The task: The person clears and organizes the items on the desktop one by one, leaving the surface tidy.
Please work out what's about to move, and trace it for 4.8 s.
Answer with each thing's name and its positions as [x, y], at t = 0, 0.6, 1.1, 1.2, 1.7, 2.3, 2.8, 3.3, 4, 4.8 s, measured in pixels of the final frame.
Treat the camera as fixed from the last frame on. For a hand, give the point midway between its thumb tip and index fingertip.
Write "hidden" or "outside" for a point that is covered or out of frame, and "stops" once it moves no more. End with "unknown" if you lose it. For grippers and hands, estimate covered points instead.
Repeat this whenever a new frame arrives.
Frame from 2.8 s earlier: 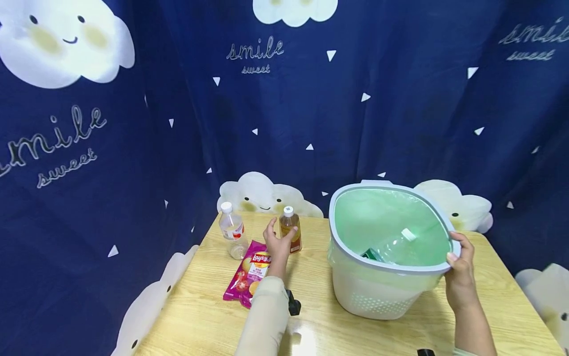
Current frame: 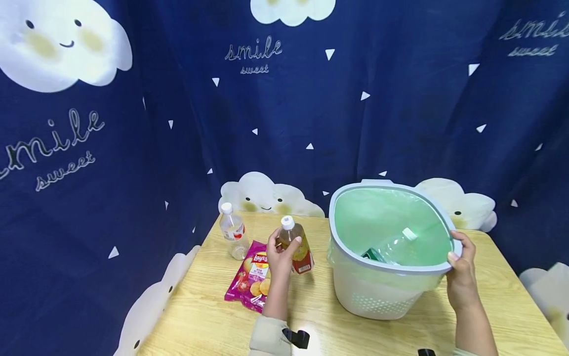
amber tea bottle with red and gold label: [297, 247] [299, 255] [295, 256] [295, 254] [292, 246] [293, 230] [297, 211] [304, 194] [324, 171] [356, 167]
left hand: [292, 233] [293, 239] [292, 240] [291, 239] [288, 231] [289, 214] [290, 194] [299, 177] [322, 152] [354, 146]

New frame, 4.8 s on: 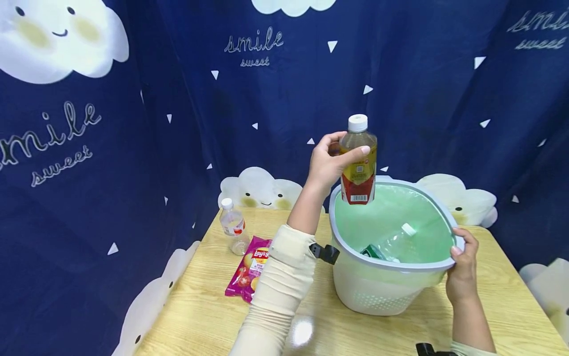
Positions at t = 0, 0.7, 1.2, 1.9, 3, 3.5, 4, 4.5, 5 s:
amber tea bottle with red and gold label: [358, 163] [378, 174] [369, 191] [375, 218] [384, 222] hidden hidden hidden hidden
left hand: [357, 142] [380, 147] [374, 165] [390, 197] [401, 199] [380, 187] [363, 187] [342, 198] [325, 210]

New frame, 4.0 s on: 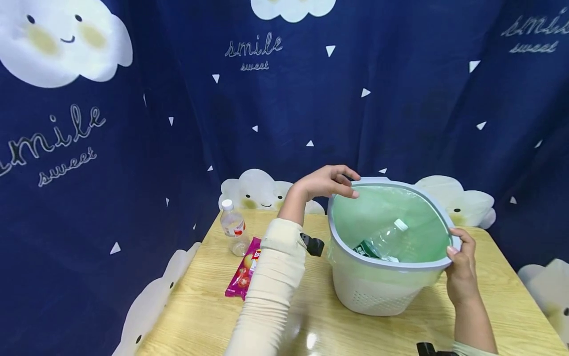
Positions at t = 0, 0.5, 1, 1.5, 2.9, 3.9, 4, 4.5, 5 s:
left hand: [361, 188] [340, 199] [323, 210] [305, 219] [252, 226] [232, 220] stops

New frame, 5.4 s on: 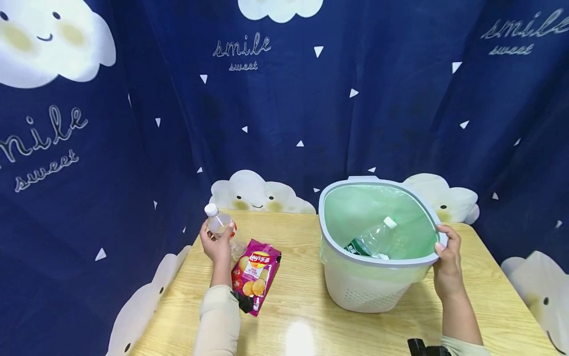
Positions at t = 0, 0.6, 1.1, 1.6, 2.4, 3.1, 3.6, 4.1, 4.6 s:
clear water bottle with red and white label: [225, 232] [228, 239] [234, 245] [247, 247] [261, 234] [280, 208] [292, 191] [294, 172] [306, 157]
left hand: [222, 222] [221, 230] [227, 235] [241, 236] [252, 226] [272, 199] [285, 179] [286, 161] [299, 143]

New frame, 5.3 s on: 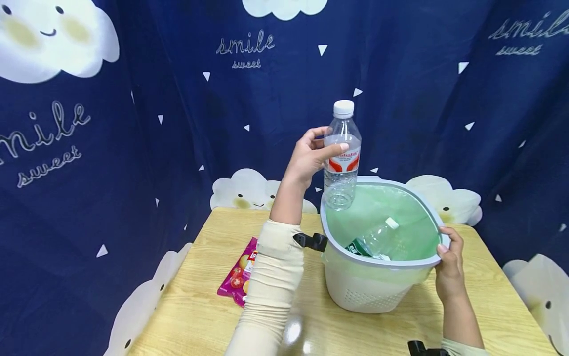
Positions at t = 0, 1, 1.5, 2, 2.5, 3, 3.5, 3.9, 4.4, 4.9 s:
clear water bottle with red and white label: [341, 156] [364, 188] [367, 198] [365, 205] [366, 216] [366, 223] stops
left hand: [340, 139] [369, 170] [372, 179] [373, 187] [375, 200] [375, 197] [371, 189] [371, 189] [357, 195] [329, 205]

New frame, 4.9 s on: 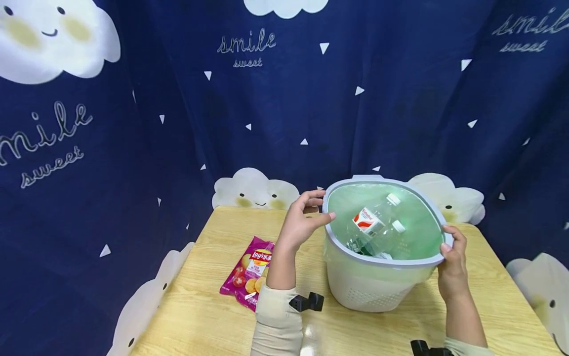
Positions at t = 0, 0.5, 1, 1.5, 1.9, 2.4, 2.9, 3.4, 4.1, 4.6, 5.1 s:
left hand: [332, 204] [317, 219] [293, 234] [275, 248] [260, 254] [244, 260] [236, 262] [239, 264] [247, 272] [242, 268] [241, 266]

